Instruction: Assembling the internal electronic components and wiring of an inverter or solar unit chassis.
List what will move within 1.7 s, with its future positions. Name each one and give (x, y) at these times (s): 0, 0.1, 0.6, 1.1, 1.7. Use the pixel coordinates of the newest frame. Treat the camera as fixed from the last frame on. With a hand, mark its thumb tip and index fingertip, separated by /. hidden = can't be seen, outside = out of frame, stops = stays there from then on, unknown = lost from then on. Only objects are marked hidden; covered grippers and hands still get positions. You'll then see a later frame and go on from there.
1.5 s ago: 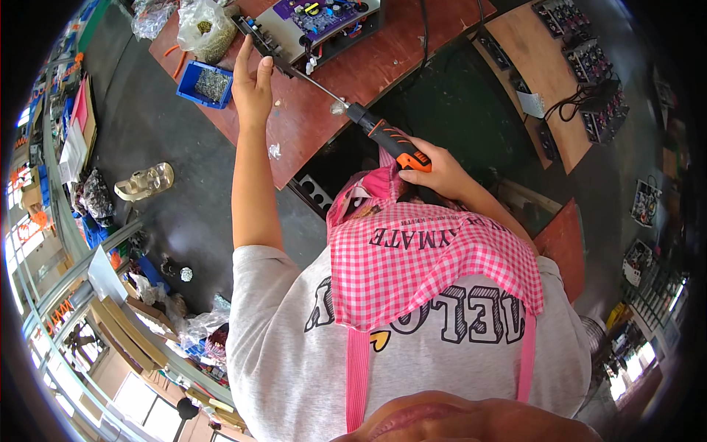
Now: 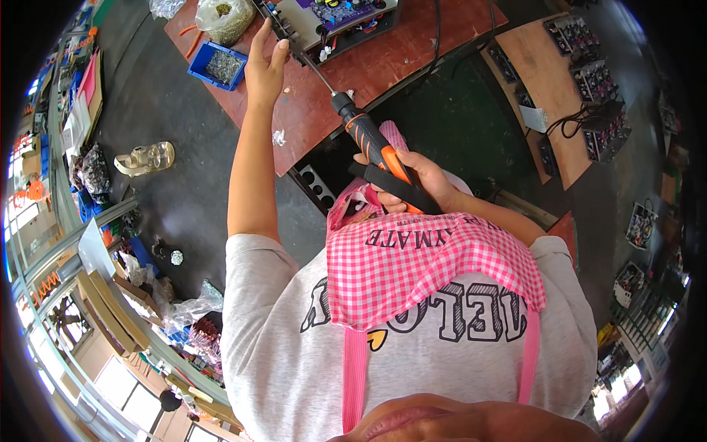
black and orange electric screwdriver: (371, 144) (371, 144) (371, 146) (379, 140) (403, 121)
left hand: (287, 41)/(269, 22) (287, 40)/(269, 22) (285, 40)/(269, 21) (284, 41)/(265, 24) (305, 59)/(308, 63)
right hand: (399, 145)/(359, 161) (396, 146)/(357, 160) (393, 148)/(354, 162) (403, 141)/(367, 157) (420, 162)/(410, 142)

